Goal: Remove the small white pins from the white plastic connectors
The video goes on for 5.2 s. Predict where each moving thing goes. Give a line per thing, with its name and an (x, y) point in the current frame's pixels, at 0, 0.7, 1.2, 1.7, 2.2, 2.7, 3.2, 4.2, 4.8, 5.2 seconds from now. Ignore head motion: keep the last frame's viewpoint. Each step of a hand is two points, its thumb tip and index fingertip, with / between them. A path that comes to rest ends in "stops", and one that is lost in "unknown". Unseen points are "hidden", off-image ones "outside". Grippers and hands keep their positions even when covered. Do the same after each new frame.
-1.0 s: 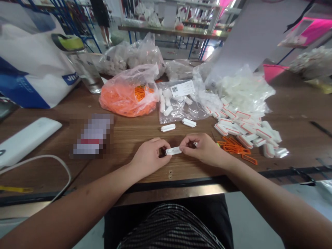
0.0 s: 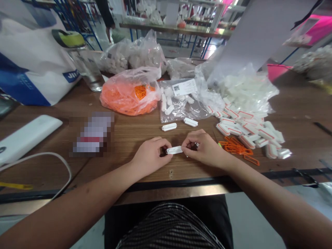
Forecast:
right hand: (183, 148)/(185, 152) (183, 150)/(184, 154) (183, 149)/(182, 154) (182, 149)/(183, 153) (182, 149)/(184, 154) (184, 149)/(185, 153) (184, 148)/(183, 152) (188, 155)/(187, 157) (185, 147)/(184, 150) (184, 147)/(184, 152)

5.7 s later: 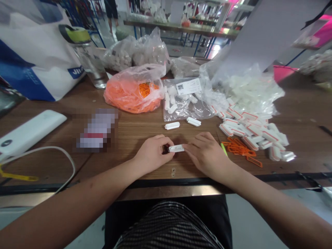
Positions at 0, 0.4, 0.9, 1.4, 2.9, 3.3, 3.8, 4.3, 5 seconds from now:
green-handled pick tool: (224, 149) (224, 149) (224, 149) (224, 149) (197, 133) (195, 139) (197, 137) (198, 136) (198, 143)
right hand: (187, 148)/(183, 150) (186, 151)/(183, 150) (195, 146)/(187, 143) unknown

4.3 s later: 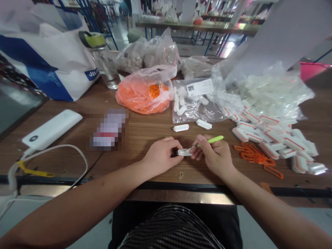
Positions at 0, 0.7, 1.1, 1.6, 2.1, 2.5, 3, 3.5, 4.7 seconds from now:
green-handled pick tool: (210, 141) (210, 148) (213, 146) (212, 147) (215, 151) (214, 147) (212, 154) (214, 149) (214, 148)
right hand: (197, 135)/(193, 147) (194, 141)/(189, 155) (202, 132)/(196, 154) (201, 132)/(195, 153) (201, 137)/(195, 157) (202, 133)/(196, 153) (198, 141)/(194, 159) (201, 135)/(195, 155) (202, 133)/(195, 152)

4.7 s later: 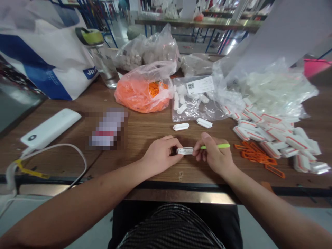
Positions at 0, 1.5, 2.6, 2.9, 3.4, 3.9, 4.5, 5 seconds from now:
right hand: (202, 132)/(194, 151) (204, 133)/(195, 152) (204, 131)/(195, 151) (203, 132)/(195, 151) (202, 133)/(194, 152) (204, 133)/(195, 151) (208, 131)/(198, 151) (204, 134)/(195, 151)

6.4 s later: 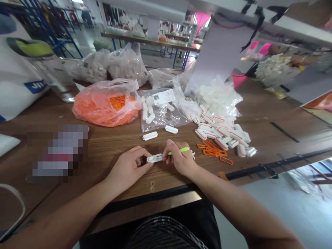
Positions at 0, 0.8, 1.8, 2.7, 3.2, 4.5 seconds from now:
right hand: (166, 139)/(163, 158) (161, 142)/(159, 154) (163, 141)/(166, 158) (161, 145)/(163, 162) stops

